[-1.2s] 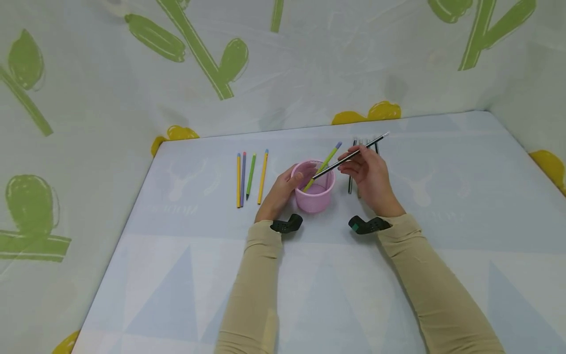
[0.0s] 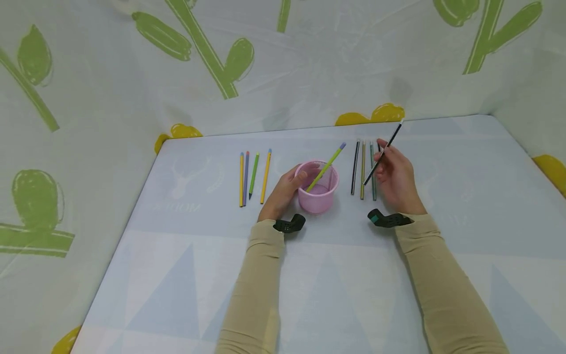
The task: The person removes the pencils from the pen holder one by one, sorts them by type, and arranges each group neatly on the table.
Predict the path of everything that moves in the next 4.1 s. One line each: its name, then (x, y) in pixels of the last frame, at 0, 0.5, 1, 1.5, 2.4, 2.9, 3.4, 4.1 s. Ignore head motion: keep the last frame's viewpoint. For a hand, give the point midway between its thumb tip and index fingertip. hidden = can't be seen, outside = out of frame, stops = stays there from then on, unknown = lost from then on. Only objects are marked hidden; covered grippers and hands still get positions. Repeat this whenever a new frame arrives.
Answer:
black striped pencil with white tip: (384, 152) (400, 155) (398, 158) (395, 164) (393, 168) stops
right hand: (382, 144) (397, 147) (397, 154) (395, 160) (394, 164) (395, 153) (380, 147) (351, 154)

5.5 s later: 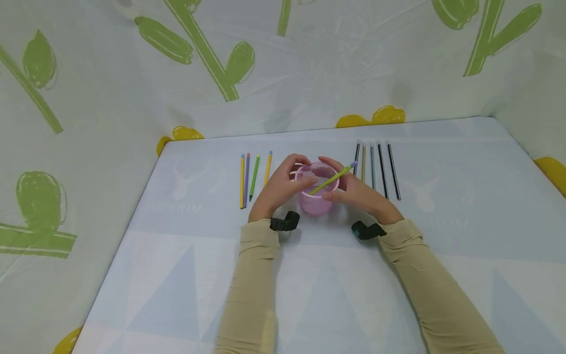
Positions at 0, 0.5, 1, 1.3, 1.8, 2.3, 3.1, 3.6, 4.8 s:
lime-green pencil with purple eraser: (332, 180) (334, 179) (333, 180) (327, 174) (315, 169) (305, 157) (278, 140) (280, 154) (276, 172)
left hand: (312, 172) (327, 181) (325, 184) (322, 182) (313, 175) (304, 159) (278, 137) (276, 151) (279, 177)

